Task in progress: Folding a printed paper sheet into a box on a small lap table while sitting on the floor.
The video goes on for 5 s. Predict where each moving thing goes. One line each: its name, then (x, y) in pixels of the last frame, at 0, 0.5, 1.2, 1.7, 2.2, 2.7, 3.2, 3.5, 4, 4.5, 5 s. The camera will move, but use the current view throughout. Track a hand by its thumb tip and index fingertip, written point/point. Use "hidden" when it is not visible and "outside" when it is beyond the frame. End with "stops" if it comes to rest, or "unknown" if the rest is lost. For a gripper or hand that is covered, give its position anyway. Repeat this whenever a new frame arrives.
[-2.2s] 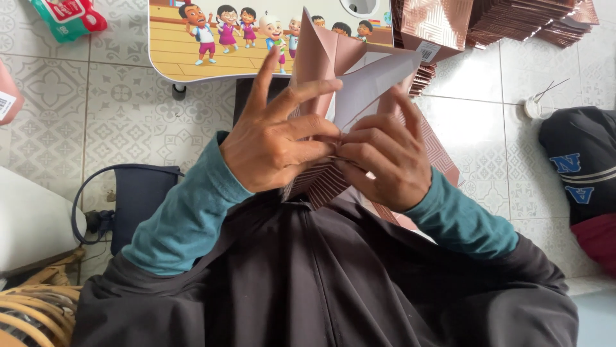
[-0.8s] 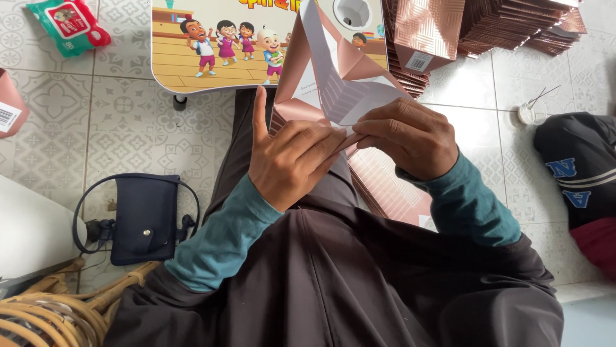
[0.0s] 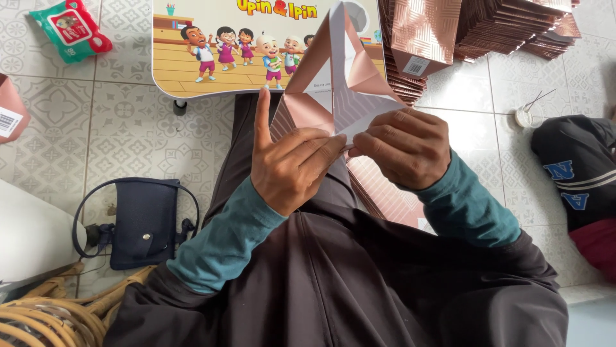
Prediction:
rose-gold patterned paper bag: (337, 92) (343, 113) (359, 168) (356, 170) (353, 175) (348, 182) (352, 172) (344, 179) (339, 170) (326, 85) (325, 48)
left hand: (337, 146)/(345, 134) (312, 117)/(293, 69) (321, 141)/(335, 134) (322, 141)/(334, 131) (317, 139)/(330, 134) (315, 139)/(330, 132) (316, 125)/(329, 126) (320, 127)/(329, 121) (288, 135)/(304, 122) (311, 136)/(313, 134) (276, 74)/(277, 47)
right hand: (349, 143)/(361, 144) (351, 166)/(355, 168) (354, 129)/(356, 109) (352, 122)/(355, 110) (332, 132)/(339, 118) (341, 121)/(348, 126) (354, 103)/(360, 112) (340, 112)/(352, 113) (411, 150)/(400, 77) (393, 103)/(409, 80) (359, 76)/(361, 65)

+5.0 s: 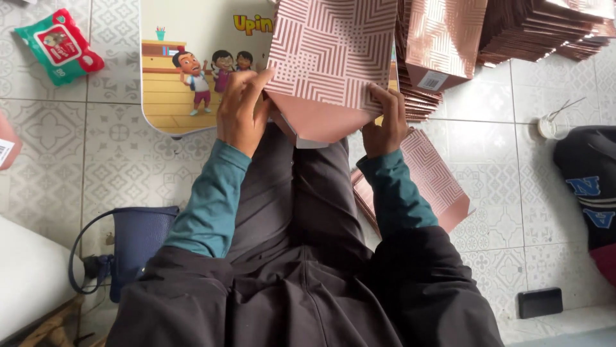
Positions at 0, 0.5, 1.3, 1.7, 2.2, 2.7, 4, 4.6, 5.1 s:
rose-gold patterned paper bag: (329, 66) (316, 59) (311, 69) stops
left hand: (272, 94)/(273, 67) (268, 88)/(275, 58) (262, 82)/(266, 83) (257, 81)/(264, 85) (264, 84)/(264, 82) (270, 66)/(253, 86) (286, 95)/(277, 85) (267, 74)/(266, 60) (295, 113)/(278, 75)
right hand: (369, 95)/(372, 86) (343, 98)/(350, 68) (344, 102)/(344, 80) (345, 102)/(346, 91) (354, 89)/(349, 85) (355, 84)/(360, 65) (359, 90)/(355, 47) (342, 88)/(341, 76) (332, 102)/(338, 78)

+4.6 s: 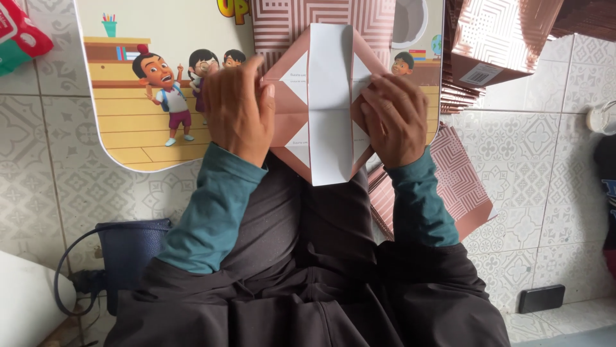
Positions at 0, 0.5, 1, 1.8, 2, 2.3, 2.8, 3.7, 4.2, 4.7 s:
rose-gold patterned paper bag: (325, 77) (326, 79) (320, 84) (320, 78) (318, 75) (321, 70) (313, 70) (314, 72) (325, 77) (323, 74)
left hand: (265, 85)/(264, 69) (301, 129)/(281, 85) (292, 130)/(290, 99) (299, 108)/(300, 99) (280, 91)/(292, 43) (281, 86)/(282, 62) (291, 111)/(291, 100) (292, 120)/(285, 123) (310, 172)/(304, 115) (293, 153)/(305, 125)
right hand: (364, 104)/(364, 91) (350, 126)/(360, 90) (353, 129)/(349, 103) (356, 111)/(341, 90) (366, 86)/(368, 43) (363, 82)/(364, 63) (372, 94)/(353, 88) (297, 119)/(300, 100) (380, 110)/(379, 88) (357, 169)/(372, 134)

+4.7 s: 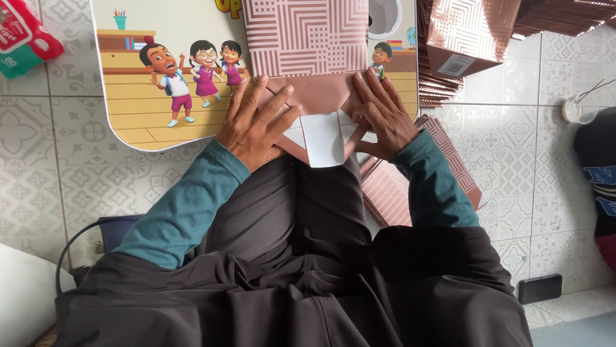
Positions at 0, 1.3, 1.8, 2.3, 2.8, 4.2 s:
rose-gold patterned paper bag: (310, 60) (310, 58) (312, 61) (313, 47) (313, 53) (323, 19)
left hand: (287, 135)/(296, 105) (292, 91)/(306, 80) (293, 94)/(309, 82) (305, 90)/(330, 74) (306, 94)/(329, 71) (358, 107)/(358, 53)
right hand: (348, 150)/(359, 114) (272, 135)/(263, 120) (349, 118)/(343, 104) (359, 129)/(358, 107) (340, 108)/(345, 81) (376, 91)/(422, 58)

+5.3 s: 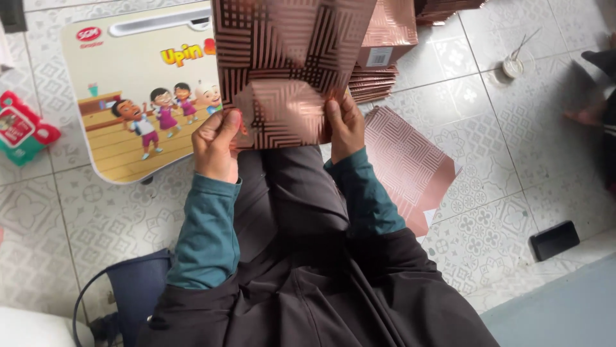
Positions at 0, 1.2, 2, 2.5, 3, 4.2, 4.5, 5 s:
rose-gold patterned paper bag: (287, 67) (382, 2) outside stops
rose-gold patterned paper sheet: (404, 166) (404, 166) (395, 161) (386, 165) (390, 164) (396, 160) (398, 161) (449, 135)
left hand: (241, 112)/(242, 117) (350, 53)/(344, 17) (363, 170)/(359, 140) (350, 177)/(344, 147) (349, 179)/(343, 148) (350, 165)/(349, 142) (373, 150)/(367, 149) (427, 105)/(422, 105)
right hand: (332, 98)/(328, 97) (408, 18)/(410, 17) (426, 154)/(444, 148) (415, 198)/(438, 199) (433, 201)/(444, 197) (438, 197)/(432, 197) (443, 196)/(436, 194) (532, 186)/(529, 167)

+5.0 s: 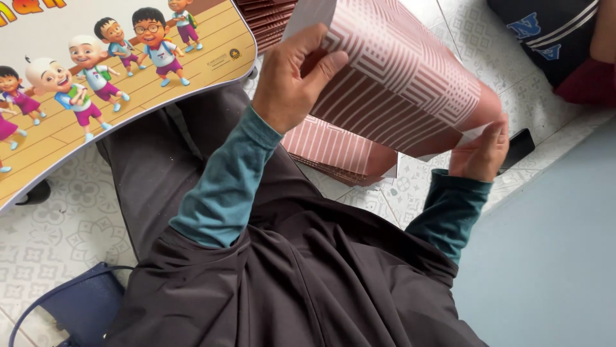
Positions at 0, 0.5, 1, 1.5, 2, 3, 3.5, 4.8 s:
rose-gold patterned paper sheet: (395, 82) (373, 74) (371, 62) outside (83, 2) (88, 16) (93, 20) (85, 5)
left hand: (345, 59)/(340, 60) (335, 60)/(331, 54) (291, 42)/(289, 24) outside (55, 71)/outside (105, 71)/(67, 31) (110, 73)/(71, 32) (45, 111)/(23, 67)
right hand: (486, 129)/(484, 106) (394, 143)/(399, 136) (522, 105)/(494, 84) outside outside (147, 66)/(132, 43) (110, 87)/(97, 64) (64, 116)/(49, 86)

